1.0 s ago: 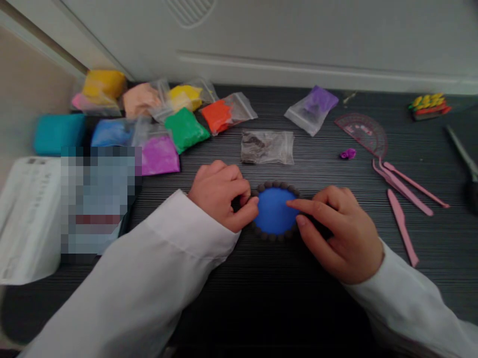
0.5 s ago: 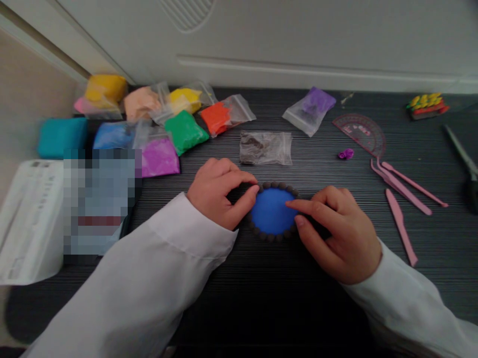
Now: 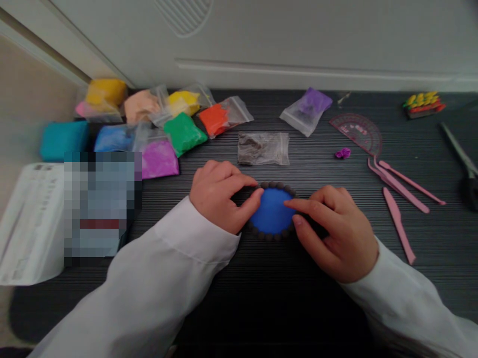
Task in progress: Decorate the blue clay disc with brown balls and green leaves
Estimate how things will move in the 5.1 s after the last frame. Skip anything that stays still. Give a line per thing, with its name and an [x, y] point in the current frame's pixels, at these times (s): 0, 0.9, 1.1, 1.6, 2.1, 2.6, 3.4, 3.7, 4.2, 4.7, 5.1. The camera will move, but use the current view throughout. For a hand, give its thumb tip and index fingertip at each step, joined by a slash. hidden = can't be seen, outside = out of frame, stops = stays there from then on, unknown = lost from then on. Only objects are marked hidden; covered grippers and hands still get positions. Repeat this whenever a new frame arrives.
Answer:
left hand: [262, 192]/[256, 185] [267, 189]/[266, 182] [267, 190]/[266, 182] [272, 189]/[273, 180] [270, 189]/[272, 178] [270, 188]/[272, 181] [269, 188]/[269, 180] [278, 207]/[290, 190] [284, 210]/[295, 192] stops
right hand: [298, 223]/[286, 204] [300, 218]/[289, 194] [294, 216]/[287, 181] [288, 214]/[282, 182] [303, 210]/[295, 188] [297, 211]/[288, 187] [304, 211]/[293, 191] [309, 204]/[301, 196] [298, 201]/[298, 197] [302, 201]/[299, 199] [302, 202]/[300, 201]

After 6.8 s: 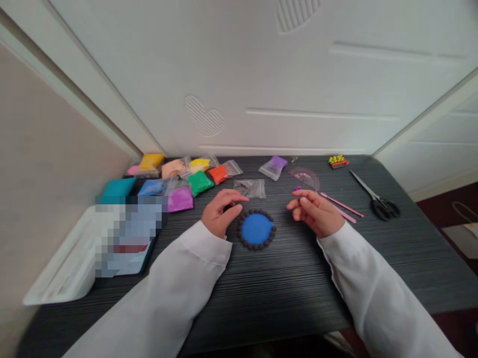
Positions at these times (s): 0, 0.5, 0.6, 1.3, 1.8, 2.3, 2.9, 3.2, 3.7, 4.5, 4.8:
left hand: [241, 205]/[248, 202] [229, 196]/[233, 200] [228, 196]/[231, 200] [220, 195]/[224, 196] [218, 194]/[224, 195] [219, 194]/[224, 195] [219, 193]/[224, 195] [218, 192]/[224, 194] [218, 193]/[224, 194] [215, 188]/[220, 189] [215, 189]/[221, 190]
right hand: [299, 200]/[295, 196] [293, 202]/[289, 198] [294, 198]/[287, 195] [294, 190]/[286, 186] [288, 196]/[285, 191] [288, 198]/[290, 195] [296, 193]/[292, 194] [306, 185]/[294, 195] [300, 188]/[290, 189] [292, 226]/[286, 212] [293, 229]/[292, 213]

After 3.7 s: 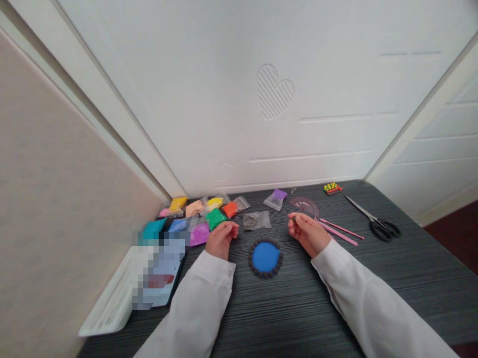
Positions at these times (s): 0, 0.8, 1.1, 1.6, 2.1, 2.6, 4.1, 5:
small piece of brown clay: hidden hidden hidden hidden hidden [282, 232] [289, 229] [302, 251]
right hand: [294, 217]/[288, 218] [294, 252]/[288, 239] [295, 254]/[293, 240] [295, 255]/[290, 250] [296, 249]/[297, 245] [301, 237]/[299, 240] [287, 232]/[285, 228] [306, 282]/[303, 253]

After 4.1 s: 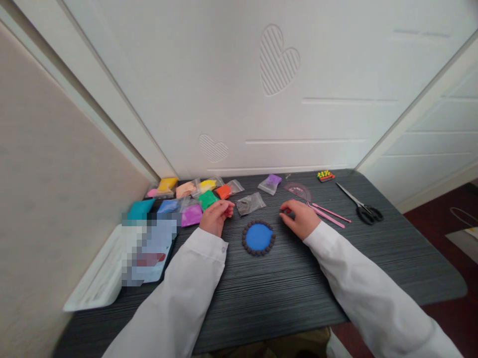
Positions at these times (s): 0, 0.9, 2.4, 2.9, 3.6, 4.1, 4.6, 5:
small piece of brown clay: [284, 212] [295, 232] [293, 229] [292, 228] [295, 228] [294, 229] [294, 228] [300, 235]
right hand: [282, 214]/[280, 210] [298, 259]/[296, 234] [295, 250]/[295, 229] [296, 252]/[295, 231] [300, 235]/[296, 234] [309, 229]/[304, 226] [305, 232]/[301, 229] [312, 233]/[309, 228]

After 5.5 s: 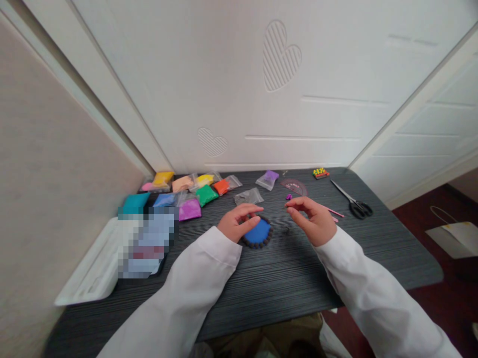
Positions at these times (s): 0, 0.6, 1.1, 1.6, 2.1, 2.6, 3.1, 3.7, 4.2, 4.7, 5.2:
small piece of brown clay: [286, 228] [291, 223] [291, 221] [285, 218] [280, 216] [280, 216] [280, 216] [280, 216] hidden hidden hidden
left hand: [258, 220]/[263, 212] [229, 200]/[231, 198] [240, 201]/[241, 195] [246, 208]/[244, 200] [244, 208]/[242, 194] [244, 208]/[241, 194] [243, 208]/[241, 193] [243, 208]/[241, 193] [242, 209]/[242, 195] [242, 209]/[242, 195] [242, 207]/[240, 190]
right hand: [290, 211]/[287, 206] [289, 208]/[291, 207] [289, 208]/[283, 206] [281, 219]/[278, 217] [289, 231]/[289, 222] [294, 218]/[292, 212] [295, 218]/[290, 206] [274, 195]/[272, 194] [257, 193]/[253, 192] [257, 192]/[257, 190] [254, 197]/[256, 189]

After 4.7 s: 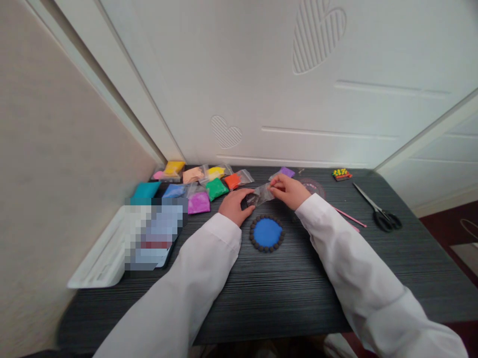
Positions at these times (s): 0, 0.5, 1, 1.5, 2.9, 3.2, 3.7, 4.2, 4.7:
clear bag of brown clay: [259, 196] [256, 194] [248, 193] [245, 194] [245, 196] [245, 196] [242, 199] stops
left hand: [253, 207]/[254, 192] [254, 205]/[252, 186] [244, 193]/[241, 186] [246, 196]/[244, 190] [242, 190]/[250, 189] [244, 191]/[250, 190] [246, 194]/[249, 192] [248, 198]/[247, 197] [249, 197]/[246, 201]
right hand: [271, 191]/[271, 188] [268, 196]/[270, 188] [260, 196]/[266, 188] [256, 193]/[256, 191] [256, 193]/[253, 191] [255, 193]/[253, 191] [252, 197]/[250, 196] [254, 196]/[253, 195] [256, 199]/[257, 199]

